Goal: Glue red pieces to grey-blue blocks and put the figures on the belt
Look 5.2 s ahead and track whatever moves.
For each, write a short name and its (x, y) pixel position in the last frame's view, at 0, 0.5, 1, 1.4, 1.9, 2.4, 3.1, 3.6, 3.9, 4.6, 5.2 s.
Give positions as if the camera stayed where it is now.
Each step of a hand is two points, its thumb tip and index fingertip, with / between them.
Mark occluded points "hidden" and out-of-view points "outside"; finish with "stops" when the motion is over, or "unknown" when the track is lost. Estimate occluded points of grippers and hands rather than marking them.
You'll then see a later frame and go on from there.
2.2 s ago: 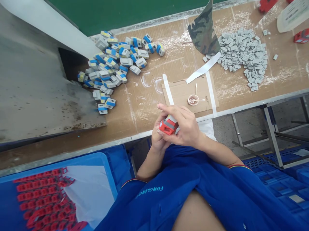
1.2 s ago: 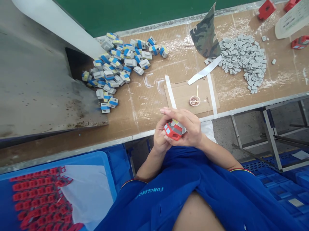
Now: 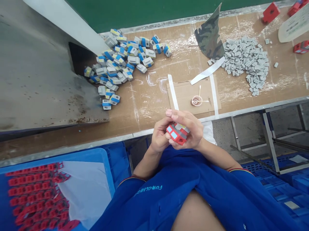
red figure with grey-blue block: (178, 133) (175, 129) (175, 128) (174, 128) (166, 122) (163, 118) (162, 117) (167, 119) stops
left hand: (168, 136)/(181, 120) (167, 131)/(177, 117) (167, 129)/(178, 115) (165, 128)/(177, 114) (160, 123)/(169, 111) (158, 114)/(166, 107) (159, 111)/(166, 110) (162, 118)/(168, 109) stops
right hand: (167, 144)/(171, 117) (163, 140)/(169, 112) (164, 136)/(168, 110) (163, 137)/(166, 111) (156, 130)/(154, 104) (152, 122)/(152, 101) (152, 123)/(151, 102) (157, 127)/(156, 105) (159, 127)/(157, 106) (157, 129)/(156, 107) (156, 130)/(155, 107)

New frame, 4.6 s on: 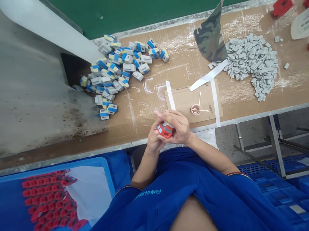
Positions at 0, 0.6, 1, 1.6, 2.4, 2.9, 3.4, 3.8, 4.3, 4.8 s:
left hand: (161, 130)/(166, 116) (160, 131)/(165, 117) (159, 132)/(164, 118) (159, 131)/(164, 118) (158, 132)/(165, 117) (159, 133)/(165, 118) (157, 133)/(165, 119) stops

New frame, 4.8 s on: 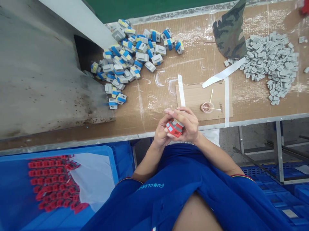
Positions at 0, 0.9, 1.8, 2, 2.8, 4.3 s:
red figure with grey-blue block: (175, 128) (174, 129) (177, 127) (177, 127) (178, 127) (169, 119)
left hand: (167, 129)/(174, 115) (168, 129)/(173, 115) (167, 127)/(174, 114) (168, 127)/(174, 113) (168, 129)/(175, 114) (161, 123)/(165, 115)
right hand: (164, 138)/(169, 111) (165, 141)/(166, 111) (164, 137)/(167, 110) (165, 136)/(166, 110) (164, 138)/(166, 111) (163, 129)/(165, 107)

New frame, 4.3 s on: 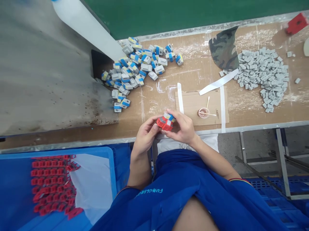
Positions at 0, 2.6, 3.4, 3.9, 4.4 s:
red figure with grey-blue block: (166, 122) outside stops
red piece with blue windows: hidden hidden hidden (114, 174) (177, 124)
right hand: (161, 133)/(164, 112) (165, 125)/(177, 126) (166, 123)/(176, 126) (167, 124)/(177, 126) (174, 132)/(175, 117)

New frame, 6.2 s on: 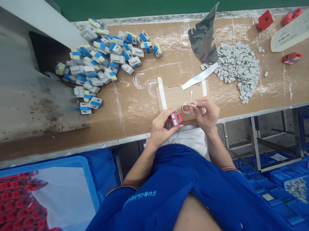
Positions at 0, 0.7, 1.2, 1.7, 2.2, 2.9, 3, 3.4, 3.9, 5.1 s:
red piece with blue windows: (176, 118) (178, 118) (179, 118) (180, 118) (179, 119) (176, 118) (175, 119) (173, 120) (175, 121) (179, 123)
cotton swab: (192, 105) (191, 115) (186, 119) (186, 118) (192, 109) stops
small flat grey piece: hidden hidden hidden hidden hidden hidden hidden (223, 85) (183, 124) (182, 122)
right hand: (192, 106)/(192, 107) (194, 117)/(195, 116) (186, 121)/(183, 122) (185, 120)/(183, 122) (197, 109)/(197, 110) (221, 79)/(219, 78) (220, 79)/(218, 77) (221, 88)/(220, 88) (182, 124)/(182, 121) (181, 123)/(182, 123)

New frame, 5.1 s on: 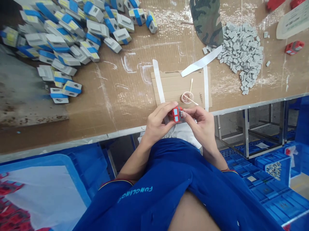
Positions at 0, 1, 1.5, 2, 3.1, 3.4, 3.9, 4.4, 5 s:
red piece with blue windows: (178, 115) (177, 117) (178, 118) (176, 117) (173, 116) (173, 118) (168, 114) (169, 117) (172, 114)
small flat grey piece: (182, 114) (182, 119) (181, 120) hidden hidden hidden hidden hidden hidden
left hand: (178, 119)/(179, 104) (178, 124)/(179, 109) (179, 128)/(181, 109) (178, 127)/(180, 113) (175, 126)/(176, 112) (175, 128)/(177, 113) (170, 122)/(174, 107) (171, 124)/(175, 111) (175, 124)/(174, 111)
right hand: (181, 114)/(181, 114) (181, 121)/(182, 121) (178, 120)/(182, 122) (179, 121)/(185, 127) (177, 123)/(181, 127) (176, 125)/(179, 130) (172, 125)/(171, 127) (172, 123)/(174, 132) (175, 120)/(179, 126)

